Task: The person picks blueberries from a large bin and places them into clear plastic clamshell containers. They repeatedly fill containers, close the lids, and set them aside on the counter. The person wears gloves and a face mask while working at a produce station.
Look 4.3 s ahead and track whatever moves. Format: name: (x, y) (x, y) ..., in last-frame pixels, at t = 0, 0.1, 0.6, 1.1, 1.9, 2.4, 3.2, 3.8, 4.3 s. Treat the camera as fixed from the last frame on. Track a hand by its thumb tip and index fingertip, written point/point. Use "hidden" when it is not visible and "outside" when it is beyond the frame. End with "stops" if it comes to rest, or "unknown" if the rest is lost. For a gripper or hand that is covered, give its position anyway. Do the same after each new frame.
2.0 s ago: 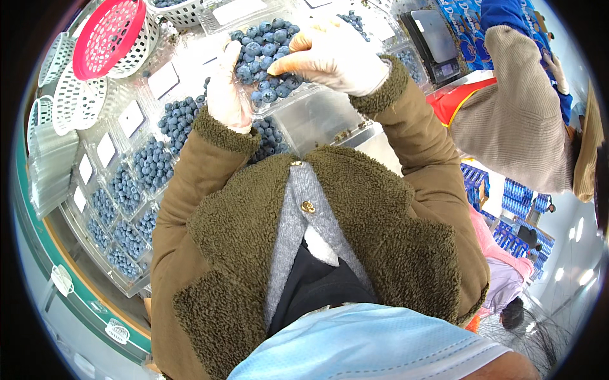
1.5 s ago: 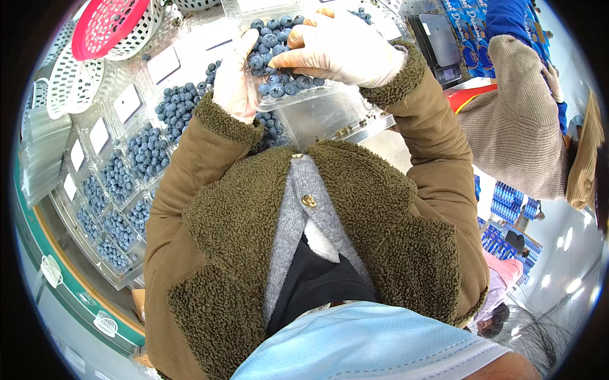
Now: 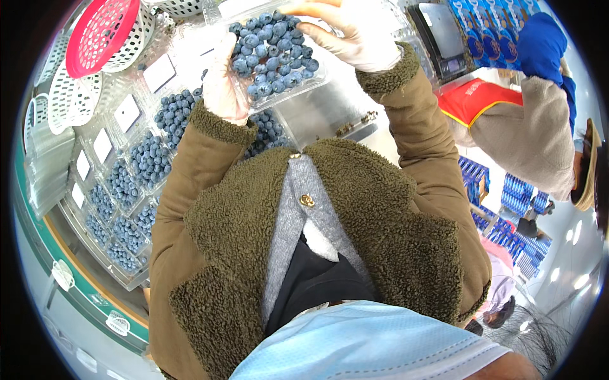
clear plastic clamshell of blueberries: (273, 57) (281, 64) (277, 61) (278, 65) (284, 73) (281, 86) (287, 86) (290, 88) (277, 78)
left hand: (227, 35)/(253, 25) (239, 35)/(261, 28) (231, 39)/(250, 34) (232, 39)/(257, 39) (234, 52)/(267, 43) (235, 57)/(265, 47) (231, 64)/(267, 53) (244, 54)/(263, 56) (219, 53)/(240, 54)
right hand: (305, 30)/(287, 14) (293, 43)/(264, 28) (327, 60)/(309, 48) (306, 67)/(294, 54) (320, 49)/(306, 24) (281, 93)/(271, 72) (306, 86)/(303, 63) (342, 2)/outside (362, 7)/outside

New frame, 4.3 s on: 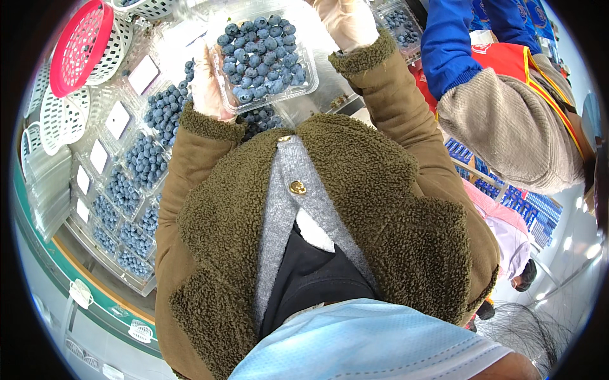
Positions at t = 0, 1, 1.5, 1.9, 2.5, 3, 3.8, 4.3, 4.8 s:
clear plastic clamshell of blueberries: (262, 60) (240, 53) (226, 59) (257, 62) (259, 55) (267, 84) (270, 86) (263, 86) (249, 78)
left hand: (198, 44)/(220, 42) (192, 37)/(220, 24) (172, 55)/(193, 43) (204, 42)/(220, 35) (184, 41)/(212, 24) (186, 34)/(253, 11) (197, 48)/(246, 32) (194, 52)/(239, 33) (182, 49)/(224, 23)
right hand: outside (246, 27)/(243, 23) unknown

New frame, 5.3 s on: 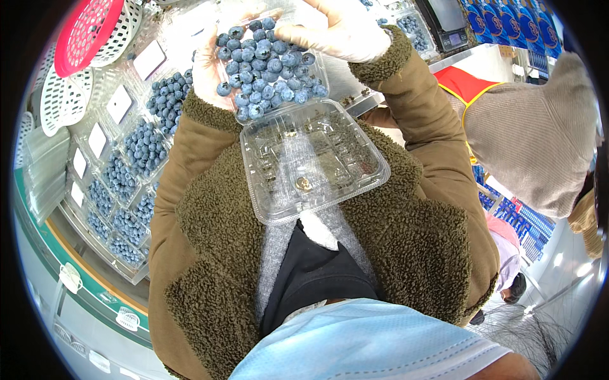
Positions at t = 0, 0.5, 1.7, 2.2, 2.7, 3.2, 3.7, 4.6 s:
clear plastic clamshell of blueberries: (269, 70) (268, 73) (269, 67) (269, 67) (270, 68) (265, 68) (265, 69) (257, 60)
left hand: (206, 25)/(255, 9) (200, 32)/(243, 20) (206, 34)/(247, 14) (205, 37)/(243, 21) (210, 33)/(251, 17) (220, 54)/(240, 17) (213, 53)/(239, 16) (191, 30)/(238, 13)
right hand: (277, 43)/outside (281, 64)/(268, 54) (277, 52)/(248, 47) (280, 50)/(262, 45) (264, 69)/(252, 59) (261, 77)/(252, 57) (260, 77)/(248, 58) (319, 42)/(307, 21)

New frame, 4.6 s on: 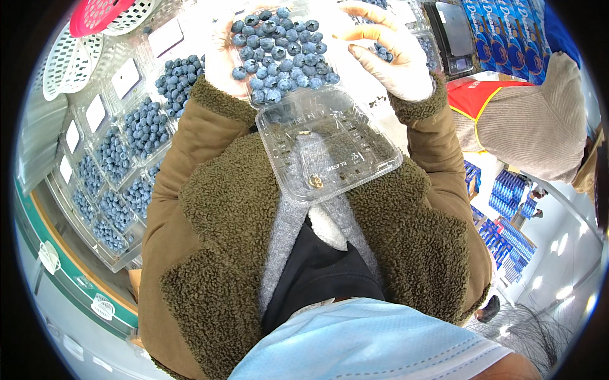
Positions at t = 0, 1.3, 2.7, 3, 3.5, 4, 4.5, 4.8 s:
clear plastic clamshell of blueberries: (283, 57) (279, 52) (282, 52) (286, 55) (300, 59) (353, 8) (301, 79) (302, 76)
left hand: (222, 13)/(274, 6) (223, 8)/(272, 4) (238, 18)/(263, 13) (239, 13)/(276, 15) (256, 20)/(284, 22) outside (261, 28)/(282, 22) (260, 19)/(282, 18)
right hand: (348, 51)/(342, 29) (330, 125)/(346, 16) (315, 136)/(366, 32) (321, 134)/(350, 22) (310, 60)/(341, 8) (370, 26)/outside (352, 46)/(351, 20) (317, 70)/(342, 24)

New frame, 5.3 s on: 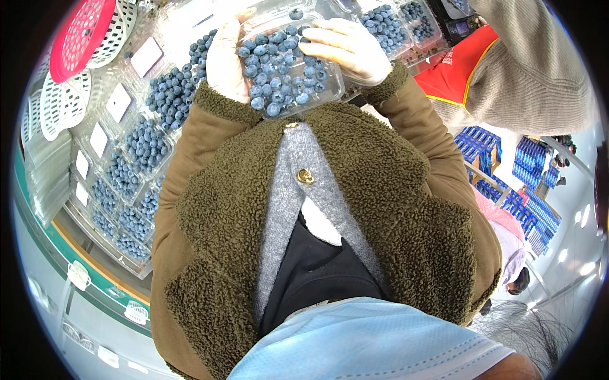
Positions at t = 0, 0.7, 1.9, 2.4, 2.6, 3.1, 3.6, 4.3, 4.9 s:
clear plastic clamshell of blueberries: (285, 68) (282, 65) (283, 58) (290, 30) (294, 29) (285, 24) (288, 31) outside hidden
left hand: (227, 22)/(248, 15) (225, 19)/(248, 13) (221, 30)/(237, 20) (226, 2)/outside outside outside (225, 7)/(244, 4) outside outside
right hand: (322, 52)/(301, 41) (300, 32)/(268, 6) (286, 62)/(276, 43) (329, 41)/(325, 20) (331, 34)/(336, 10) (306, 44)/(310, 37) unknown

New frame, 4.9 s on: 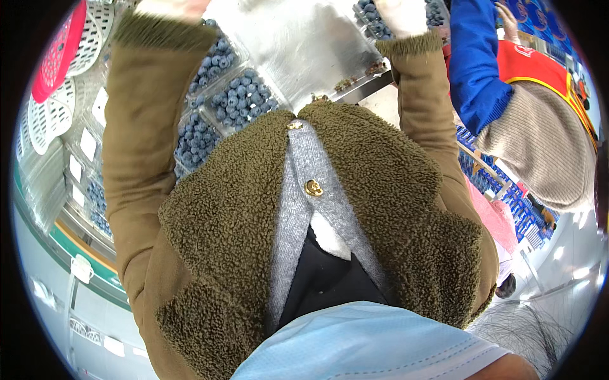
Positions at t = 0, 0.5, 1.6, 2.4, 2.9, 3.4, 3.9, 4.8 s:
handful of blueberries: hidden hidden hidden (209, 24) (206, 29) (201, 32) outside hidden
left hand: outside (137, 106)/(152, 83) (177, 62)/(180, 41) (204, 36)/(198, 12) (210, 38)/(200, 21) (203, 46)/(194, 28) outside (145, 10)/outside
right hand: outside (259, 55)/(259, 34) (233, 41)/(229, 5) (207, 42)/(197, 12) (208, 44)/(200, 22) (199, 46)/(190, 27) outside (217, 21)/(205, 12)

